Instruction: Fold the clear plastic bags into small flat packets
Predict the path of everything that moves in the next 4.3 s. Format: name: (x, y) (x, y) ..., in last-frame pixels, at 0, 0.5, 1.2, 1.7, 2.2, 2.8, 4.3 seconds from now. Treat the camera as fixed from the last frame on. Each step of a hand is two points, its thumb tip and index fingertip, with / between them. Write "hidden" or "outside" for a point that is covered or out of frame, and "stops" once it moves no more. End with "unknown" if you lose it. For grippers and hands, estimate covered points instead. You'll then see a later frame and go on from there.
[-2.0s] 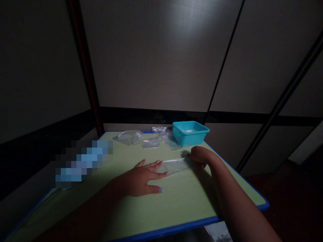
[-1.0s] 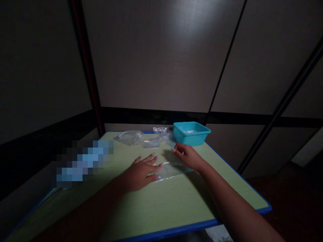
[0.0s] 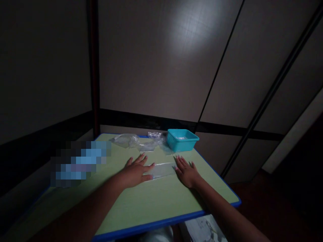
left hand: (152, 177)/(155, 164) (193, 177)/(183, 162) (194, 173)/(182, 159) (178, 180)/(168, 167) (157, 182)/(149, 167) (144, 184)/(132, 170) (148, 173)/(142, 163)

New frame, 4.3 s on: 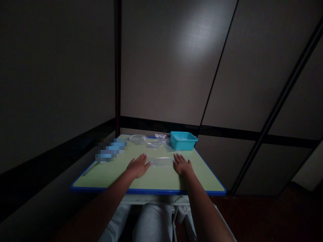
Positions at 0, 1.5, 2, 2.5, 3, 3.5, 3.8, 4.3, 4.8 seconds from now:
left hand: (151, 162)/(147, 156) (138, 162)/(139, 154) (137, 160)/(137, 152) (138, 163)/(138, 156) (138, 163)/(136, 155) (137, 162)/(136, 155) (137, 162)/(136, 155) (138, 163)/(139, 157) (137, 160)/(138, 154)

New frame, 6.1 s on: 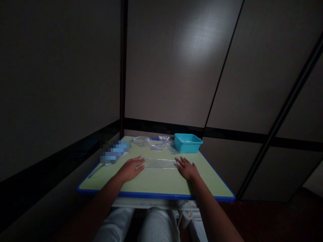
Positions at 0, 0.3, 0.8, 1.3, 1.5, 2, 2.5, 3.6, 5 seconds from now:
left hand: (144, 167)/(146, 161) (144, 166)/(146, 161) (143, 164)/(145, 159) (142, 161)/(145, 158) (142, 161)/(145, 159) (142, 157)/(142, 159) (144, 154)/(143, 156) (144, 148)/(146, 153) (144, 159)/(146, 157)
right hand: (178, 164)/(177, 158) (179, 163)/(179, 157) (178, 161)/(177, 155) (150, 162)/(148, 157) (149, 163)/(147, 158) (147, 164)/(146, 159) (148, 164)/(146, 158) (147, 165)/(148, 156) (148, 166)/(148, 156)

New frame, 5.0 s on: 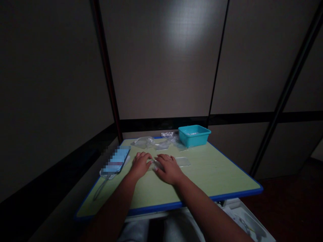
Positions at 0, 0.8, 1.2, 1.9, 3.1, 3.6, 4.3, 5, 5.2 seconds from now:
clear plastic bag: (173, 161) (173, 161) (173, 161) (172, 161) (173, 161) (171, 162) (163, 162) (166, 163) (166, 163)
left hand: (150, 162)/(152, 159) (149, 162)/(151, 161) (147, 162)/(152, 161) (145, 164)/(151, 162) (155, 169)/(154, 158) (154, 166)/(151, 159) stops
right hand: (156, 170)/(154, 159) (155, 168)/(155, 161) (156, 168)/(154, 163) (154, 168)/(153, 160) (155, 170)/(153, 161) (154, 170)/(153, 161) (162, 164)/(164, 155) (177, 160)/(178, 153) (177, 160)/(179, 153)

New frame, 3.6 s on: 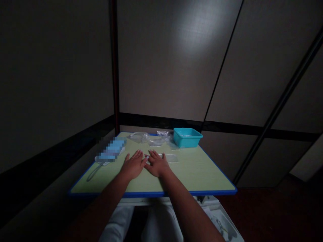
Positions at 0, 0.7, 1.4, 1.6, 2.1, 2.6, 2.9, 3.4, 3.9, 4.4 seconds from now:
clear plastic bag: (161, 158) (154, 157) (157, 158) (157, 158) (158, 158) (158, 158) stops
left hand: (146, 159)/(144, 153) (145, 160)/(144, 155) (145, 160)/(145, 155) (145, 160)/(145, 153) (146, 161)/(147, 155) (147, 162)/(148, 156) (147, 162)/(148, 156) (147, 162)/(147, 157) (148, 165)/(151, 160) (149, 165)/(151, 156)
right hand: (146, 163)/(146, 155) (154, 159)/(156, 151) (167, 157)/(170, 151) (168, 157)/(170, 151) unknown

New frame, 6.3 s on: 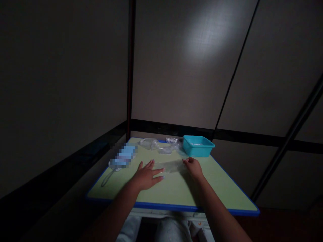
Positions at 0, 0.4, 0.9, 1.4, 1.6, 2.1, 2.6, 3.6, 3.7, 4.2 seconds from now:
clear plastic bag: (169, 167) (169, 165) (166, 164) (159, 164) (157, 165) stops
right hand: (185, 160)/(185, 164) (180, 154)/(182, 159) (172, 149)/(173, 153) (160, 150)/(160, 153) (156, 151)/(156, 154) (157, 149)/(157, 155) (163, 159)/(164, 162) (162, 163)/(162, 165) stops

